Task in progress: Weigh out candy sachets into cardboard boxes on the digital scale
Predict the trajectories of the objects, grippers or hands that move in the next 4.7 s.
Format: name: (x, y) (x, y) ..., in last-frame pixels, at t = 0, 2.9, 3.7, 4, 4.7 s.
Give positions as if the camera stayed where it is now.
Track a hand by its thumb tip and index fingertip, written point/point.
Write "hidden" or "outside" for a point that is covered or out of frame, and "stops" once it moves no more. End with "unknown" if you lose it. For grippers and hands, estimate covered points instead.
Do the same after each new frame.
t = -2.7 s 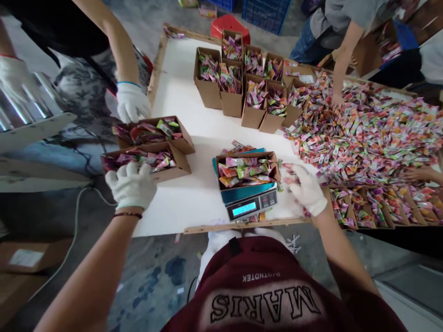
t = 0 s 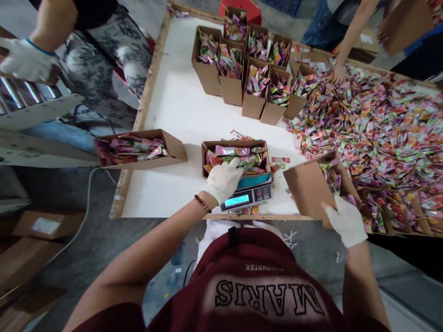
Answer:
cardboard box of sachets: (235, 159) (155, 157) stops
cardboard box of sachets: (320, 187) (243, 160) stops
left hand: (240, 177)/(239, 175) (201, 226)/(202, 222) (200, 229)/(202, 224) (201, 227)/(202, 222) (260, 183)/(253, 176)

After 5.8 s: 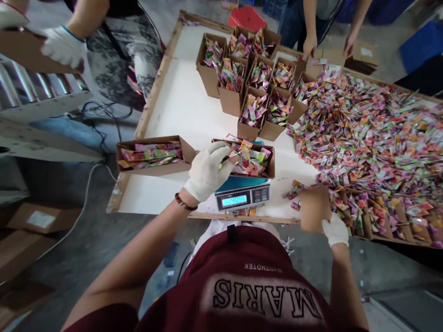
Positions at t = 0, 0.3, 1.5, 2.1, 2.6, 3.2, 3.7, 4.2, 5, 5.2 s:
cardboard box of sachets: (244, 159) (242, 159) (157, 177) (159, 181) (159, 181) (159, 181) (159, 181) (155, 177) (159, 142) (159, 142)
cardboard box of sachets: (327, 203) (326, 202) (241, 160) stops
bunch of candy sachets: hidden hidden hidden (298, 191) (292, 165) (258, 151) (333, 178) hidden hidden hidden
left hand: (236, 158)/(234, 156) (253, 172)/(249, 159) (157, 188)/(160, 185) (151, 177)/(146, 178) (170, 165)/(167, 162) (225, 157)/(237, 155) (251, 178)/(259, 154) (165, 189)/(168, 179) (172, 173)/(170, 165) (188, 173)/(193, 164)

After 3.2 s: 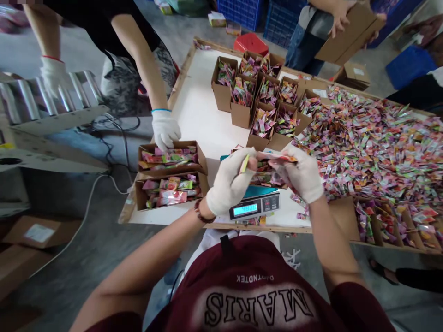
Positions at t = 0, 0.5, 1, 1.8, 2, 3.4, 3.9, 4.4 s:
cardboard box of sachets: (171, 191) (171, 191) (171, 186) (181, 152) stops
cardboard box of sachets: (261, 172) (261, 172) (261, 172) (261, 172) (261, 172) (254, 166) (220, 167) (180, 168)
cardboard box of sachets: (353, 219) (353, 219) (353, 219) (353, 219) (353, 219) (353, 219) (353, 210) (340, 174)
bunch of candy sachets: (278, 160) (345, 184) hidden hidden hidden hidden hidden hidden
handful of candy sachets: hidden hidden hidden (333, 185) (326, 187) (304, 180) hidden hidden
left hand: (257, 164)/(264, 163) (281, 183)/(285, 162) (183, 197)/(184, 188) (195, 181)/(192, 173) (216, 180)/(220, 171) (251, 181)/(249, 181) unknown
right hand: (283, 163)/(280, 161) (353, 188)/(347, 180) (300, 171)/(300, 161) (342, 187)/(344, 192) (333, 188)/(338, 194) (304, 183)/(302, 180) (348, 212)/(354, 210) (338, 198)/(335, 199)

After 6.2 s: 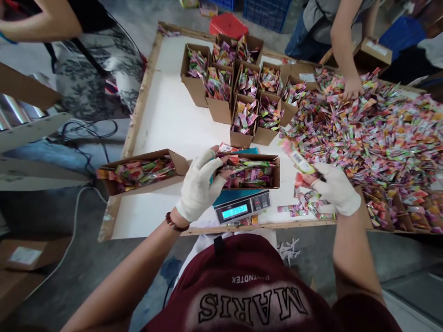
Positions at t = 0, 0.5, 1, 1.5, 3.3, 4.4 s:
cardboard box of sachets: (248, 172) (248, 172) (248, 172) (248, 172) (152, 191) (153, 153)
cardboard box of sachets: (370, 210) (370, 210) (370, 210) (370, 210) (238, 170) (238, 175)
small bunch of candy sachets: (299, 160) (278, 175) hidden hidden hidden hidden
left hand: (228, 173)/(229, 159) (245, 169)/(249, 163) (241, 174)/(244, 164) (200, 175)/(201, 172) (157, 203)/(161, 204) (189, 193)/(185, 187)
right hand: (304, 177)/(303, 176) (283, 181)/(294, 185) (302, 183)/(300, 186) (314, 183)/(308, 178) (253, 187)/(247, 186) unknown

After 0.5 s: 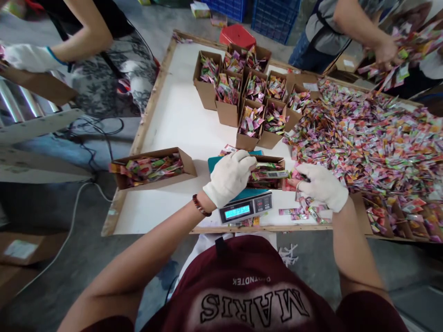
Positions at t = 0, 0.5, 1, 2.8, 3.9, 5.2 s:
cardboard box of sachets: (256, 172) (256, 172) (256, 172) (162, 186) (169, 138) (169, 138)
cardboard box of sachets: (370, 216) (370, 216) (370, 216) (245, 169) (244, 174) (244, 174)
left hand: (253, 168)/(257, 162) (249, 172)/(252, 163) (211, 171)/(212, 169) (164, 198)/(168, 200) (196, 190)/(193, 184) (202, 189)/(202, 184)
right hand: (289, 181)/(298, 185) (304, 185)/(302, 187) (316, 185)/(311, 180) (258, 186)/(251, 186) unknown

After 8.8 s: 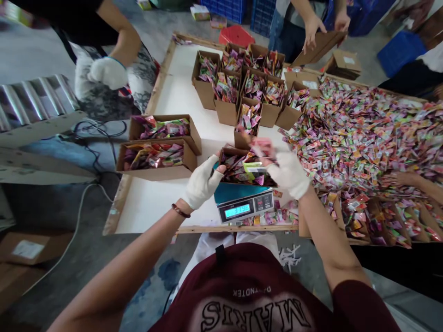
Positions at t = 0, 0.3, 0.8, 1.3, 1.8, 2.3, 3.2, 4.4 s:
cardboard box of sachets: (248, 168) (248, 168) (248, 168) (248, 168) (248, 168) (248, 168) (248, 168) (157, 207)
bunch of pink candy sachets: (258, 148) (236, 164) (239, 163) (239, 163) (239, 163) (239, 163) hidden hidden
left hand: (225, 167)/(223, 155) (200, 177)/(200, 169) (206, 164)/(206, 158) (221, 151)/(221, 151) (185, 171)/(188, 165) (191, 192)/(192, 187) (200, 173)/(202, 167) (160, 231)/(161, 233)
right hand: (262, 161)/(262, 148) (256, 167)/(259, 156) (301, 182)/(303, 189) (281, 171)/(280, 175) (286, 180)/(285, 177) (290, 198)/(290, 201) (289, 186)/(290, 180) unknown

